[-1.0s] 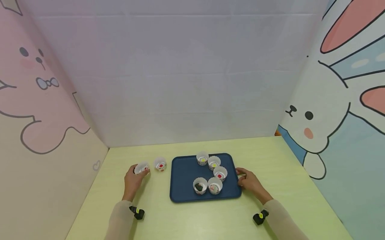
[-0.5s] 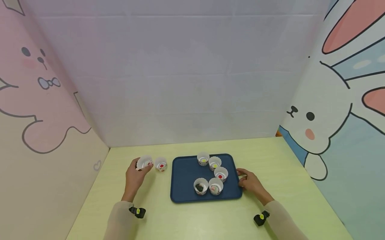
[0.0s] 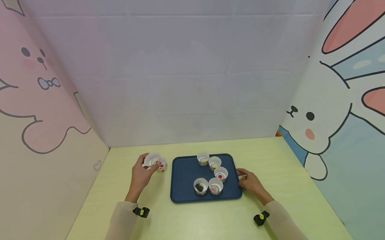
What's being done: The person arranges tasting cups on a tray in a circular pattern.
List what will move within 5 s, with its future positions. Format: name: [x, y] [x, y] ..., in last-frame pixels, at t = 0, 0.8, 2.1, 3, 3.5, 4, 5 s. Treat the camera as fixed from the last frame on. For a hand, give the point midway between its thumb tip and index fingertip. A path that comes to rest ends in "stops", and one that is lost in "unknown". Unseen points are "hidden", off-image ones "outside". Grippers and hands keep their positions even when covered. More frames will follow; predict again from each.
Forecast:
white paper tasting cup with pale yellow piece: [152, 161] [171, 163] [185, 172] [187, 174] [190, 176] stops
left hand: [154, 159] [172, 161] [186, 173] [186, 175] [189, 176] [191, 177] [182, 173]

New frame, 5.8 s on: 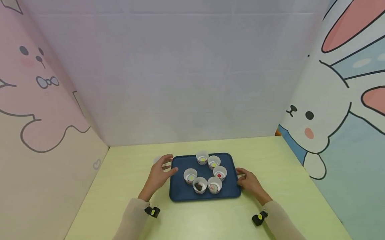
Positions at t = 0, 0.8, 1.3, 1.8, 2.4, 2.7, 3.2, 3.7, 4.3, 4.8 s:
left hand: [174, 162] [161, 153] [154, 155] [154, 156] [156, 157] [158, 157] [160, 159] [161, 160] [160, 163] [159, 164]

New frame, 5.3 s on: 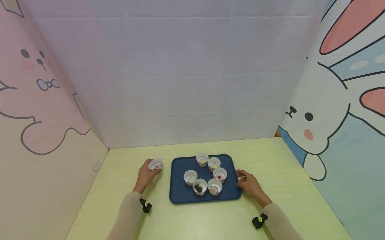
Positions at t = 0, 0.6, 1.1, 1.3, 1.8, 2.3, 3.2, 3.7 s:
white paper tasting cup with red piece: [156, 165] [159, 160] [167, 158] [172, 158] [179, 159] [182, 159] [188, 161] [189, 163]
left hand: [156, 165] [160, 160] [169, 157] [173, 157] [180, 158] [184, 159] [188, 161] [190, 162]

